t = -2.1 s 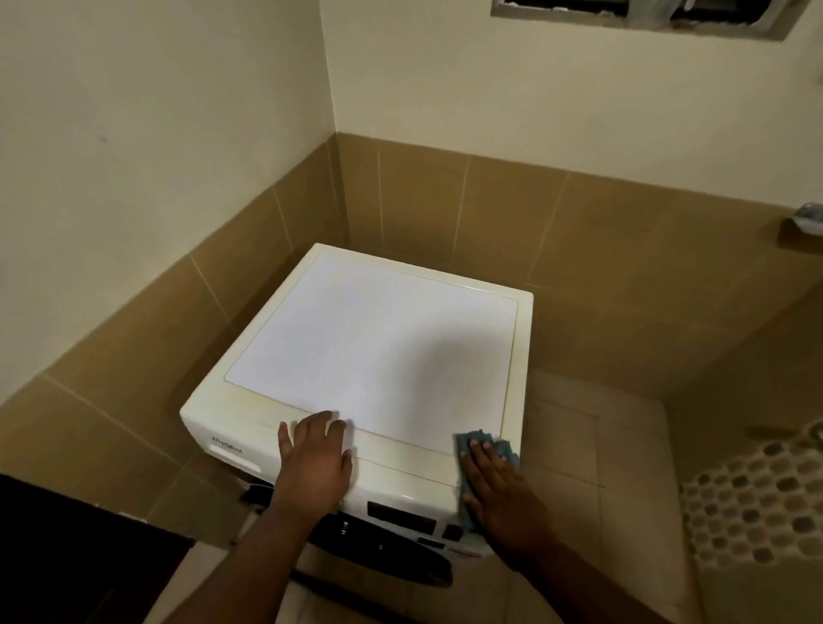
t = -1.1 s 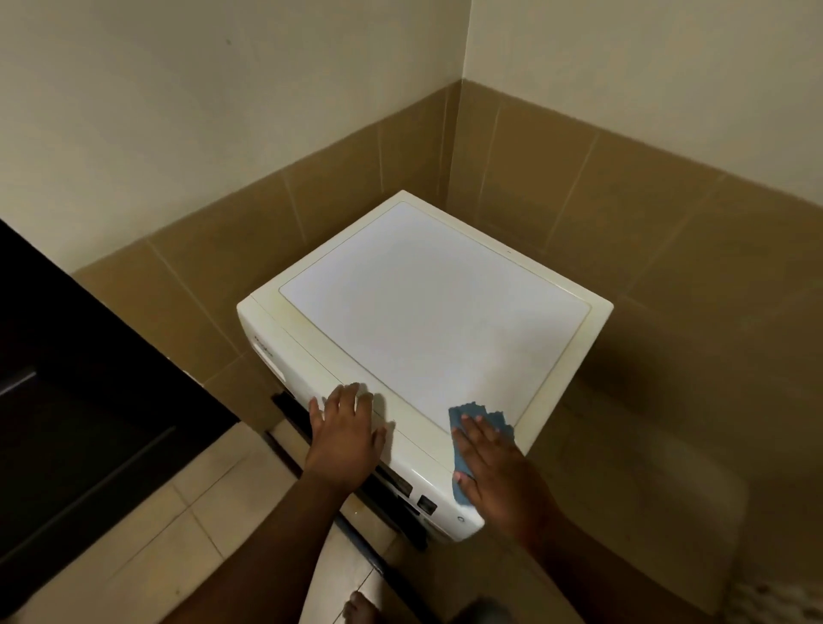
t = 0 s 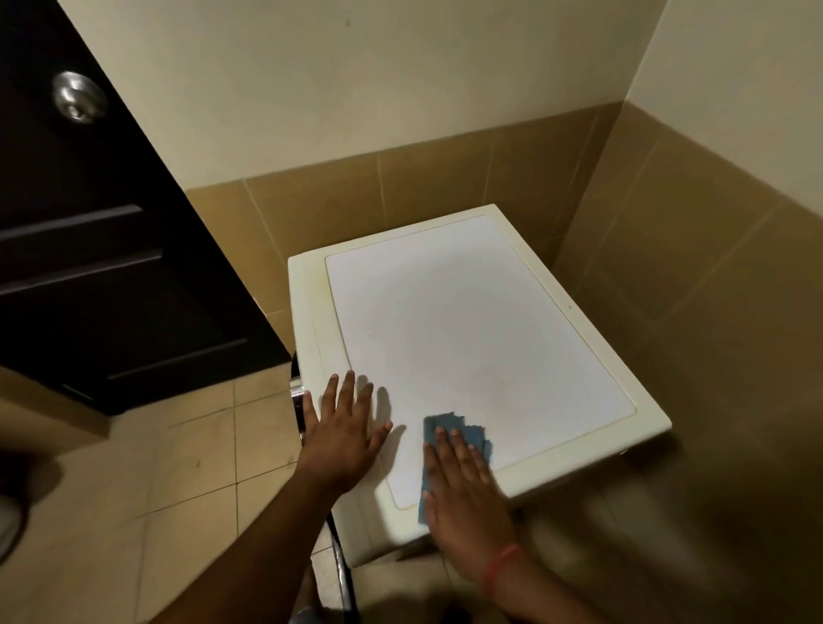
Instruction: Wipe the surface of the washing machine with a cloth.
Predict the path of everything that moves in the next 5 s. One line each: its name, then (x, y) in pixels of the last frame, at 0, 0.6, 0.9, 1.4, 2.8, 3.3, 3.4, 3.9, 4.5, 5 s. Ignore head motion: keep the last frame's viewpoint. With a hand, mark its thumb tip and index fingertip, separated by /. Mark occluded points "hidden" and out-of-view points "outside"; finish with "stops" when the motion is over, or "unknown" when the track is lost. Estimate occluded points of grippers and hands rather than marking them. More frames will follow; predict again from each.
blue cleaning cloth: (451, 441) (515, 411) (553, 403) (603, 389) (521, 384) (434, 402) (423, 405) (354, 447) (326, 398) (345, 386)
left hand: (388, 419)/(366, 376) (439, 415)/(417, 372) (450, 415)/(430, 372) (461, 416)/(437, 376) (405, 425)/(380, 383) (349, 425)/(323, 389) (334, 426)/(308, 393) (290, 429)/(268, 401) (280, 418)/(263, 392) (285, 381)/(277, 354)
right hand: (430, 498)/(433, 452) (497, 459)/(493, 417) (525, 439)/(532, 404) (581, 417)/(584, 387) (493, 417)/(499, 384) (419, 442)/(418, 403) (398, 449)/(402, 409) (337, 509)/(335, 460) (304, 444)/(306, 403) (326, 429)/(326, 391)

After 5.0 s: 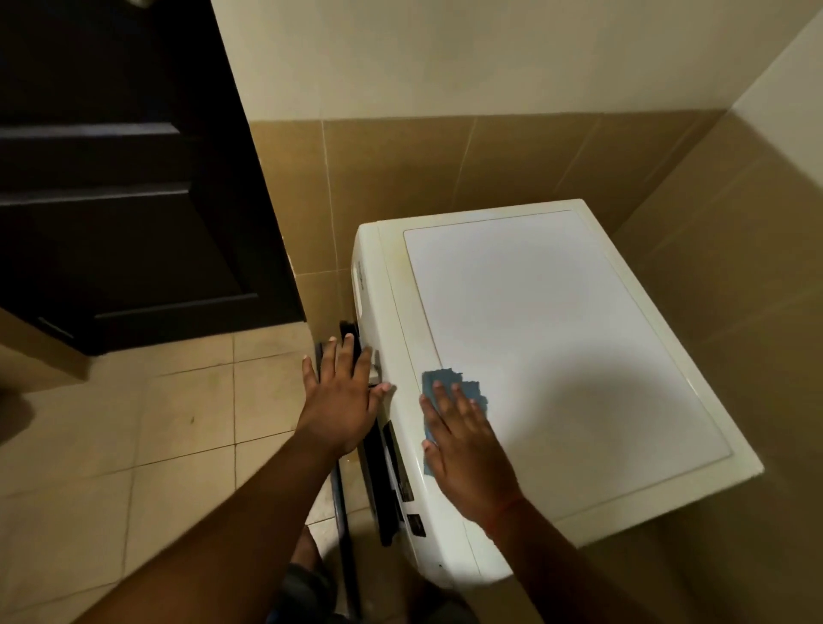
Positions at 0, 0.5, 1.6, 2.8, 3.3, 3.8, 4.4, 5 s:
blue cleaning cloth: (450, 395) (521, 374) (612, 353) (632, 318) (522, 344) (467, 362) (400, 334) (417, 304)
left hand: (384, 381)/(366, 344) (446, 383)/(418, 341) (516, 379)/(488, 333) (526, 375)/(497, 329) (457, 377)/(423, 335) (410, 382)/(374, 343) (380, 373)/(348, 336) (356, 362)/(333, 325)
right hand: (429, 441)/(426, 397) (500, 413)/(499, 374) (604, 383)/(596, 349) (618, 340)/(612, 322) (519, 385)/(506, 353) (456, 407)/(446, 369) (382, 381)/(375, 344) (407, 341)/(401, 308)

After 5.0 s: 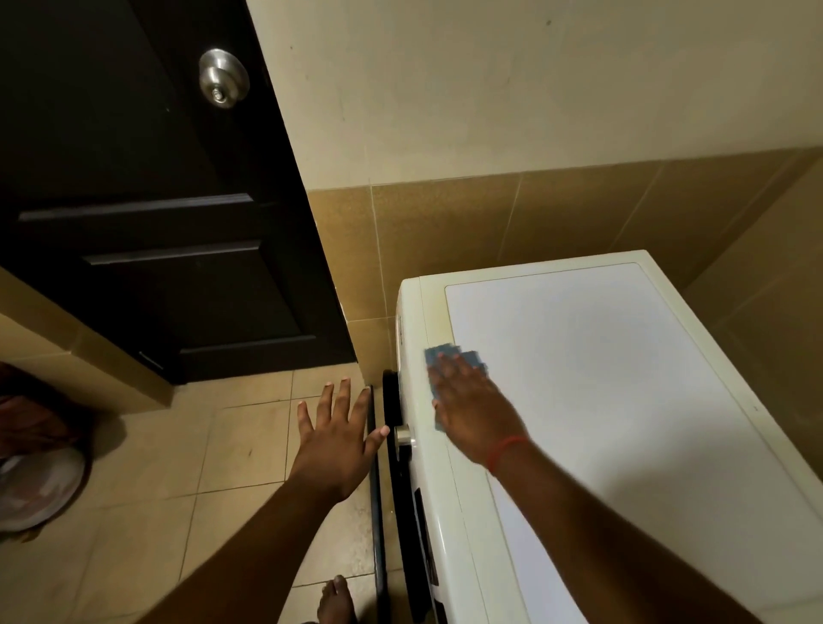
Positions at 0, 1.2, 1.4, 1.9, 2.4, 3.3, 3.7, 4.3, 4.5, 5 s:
blue cleaning cloth: (451, 364) (627, 350) (641, 355) (705, 352) (673, 356) (545, 381) (462, 381) (471, 379) (451, 363) (456, 347)
left hand: (383, 425)/(365, 384) (516, 425)/(487, 378) (537, 427)/(499, 378) (570, 425)/(533, 374) (574, 432)/(538, 378) (442, 432)/(411, 385) (346, 402)/(343, 359) (310, 355)/(321, 317) (328, 328)/(343, 295) (374, 277)/(389, 257)
right hand: (439, 403)/(435, 367) (608, 374)/(608, 347) (628, 382)/(620, 353) (694, 375)/(685, 351) (666, 387)/(655, 366) (527, 410)/(525, 378) (438, 414)/(446, 381) (428, 401)/(456, 382) (413, 396)/(435, 362) (415, 373)/(441, 345)

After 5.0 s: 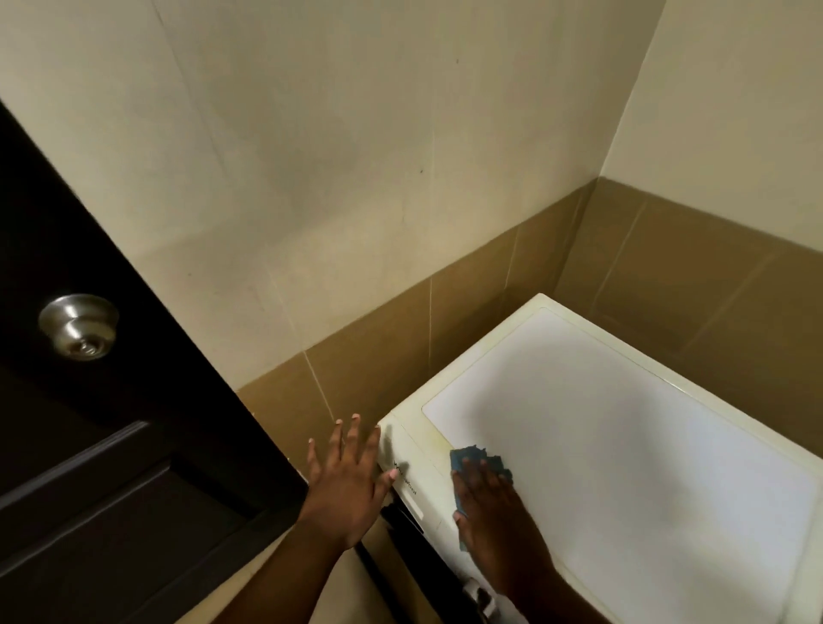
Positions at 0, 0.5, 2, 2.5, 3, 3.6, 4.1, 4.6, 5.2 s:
blue cleaning cloth: (477, 470) (483, 451) (455, 408) (528, 429) (565, 416) (557, 378) (585, 352) (602, 330) (559, 299)
left hand: (393, 465)/(376, 421) (418, 417)/(416, 379) (381, 386)/(394, 362) (441, 411)/(433, 400) (471, 419)/(466, 381) (474, 382)/(469, 351) (484, 363)/(480, 343) (483, 355)/(480, 336) (481, 350)/(480, 330)
right hand: (457, 521)/(460, 475) (451, 489)/(464, 450) (426, 426)/(445, 407) (490, 447)/(512, 425) (523, 432)/(543, 412) (528, 395)/(543, 373) (555, 360)/(574, 353) (567, 326)/(590, 324) (534, 306)/(546, 291)

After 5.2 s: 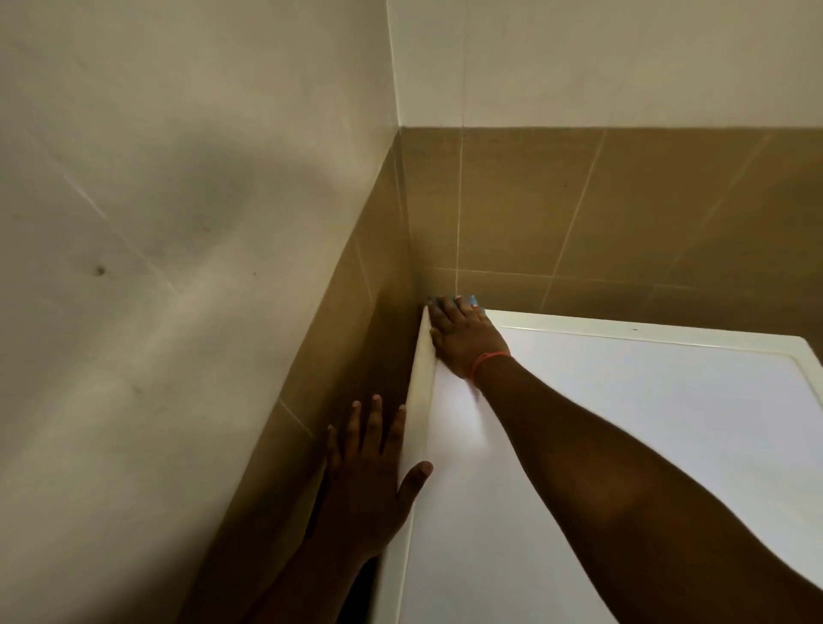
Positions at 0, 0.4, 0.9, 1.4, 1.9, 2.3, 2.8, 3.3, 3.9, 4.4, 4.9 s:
blue cleaning cloth: (460, 305) (582, 321) (447, 312) (489, 344) (471, 398) (438, 398) (488, 464) (505, 553) outside (511, 593) outside
left hand: (425, 457)/(397, 414) (452, 454)/(420, 415) (437, 460)/(403, 424) (423, 456)/(393, 418) (416, 462)/(387, 427) (410, 484)/(381, 446) (416, 566)/(369, 483) outside/(375, 569) outside outside outside/(400, 603)
right hand: (437, 330)/(437, 301) (547, 333)/(561, 314) (419, 338)/(420, 311) (473, 377)/(476, 345) (460, 445)/(457, 403) (425, 445)/(422, 401) (489, 531)/(474, 472) outside/(485, 582) outside outside/(487, 586) outside

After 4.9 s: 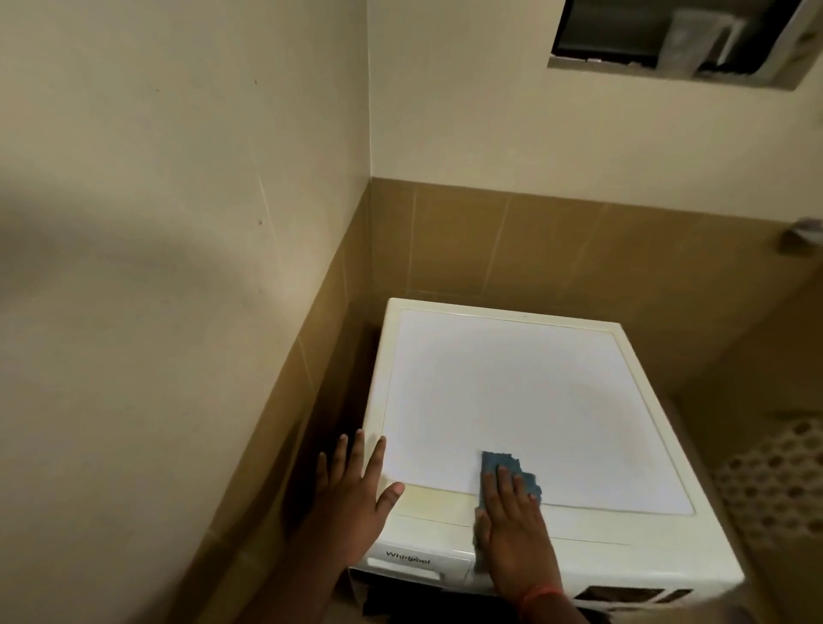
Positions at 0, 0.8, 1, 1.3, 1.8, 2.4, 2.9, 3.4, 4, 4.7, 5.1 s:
blue cleaning cloth: (507, 476) (503, 498) (493, 500) (459, 504) (406, 517) (353, 566) (340, 573) (337, 558) (335, 539) (430, 600) (385, 576)
left hand: (398, 476)/(379, 446) (406, 495)/(353, 460) (406, 530)/(356, 506) (415, 594)/(357, 574) outside outside outside outside outside outside outside
right hand: (489, 504)/(492, 482) (522, 562)/(499, 518) (521, 566)/(489, 522) (486, 568)/(454, 525) (455, 564)/(406, 544) (385, 582)/(342, 580) (367, 612)/(350, 565) unknown

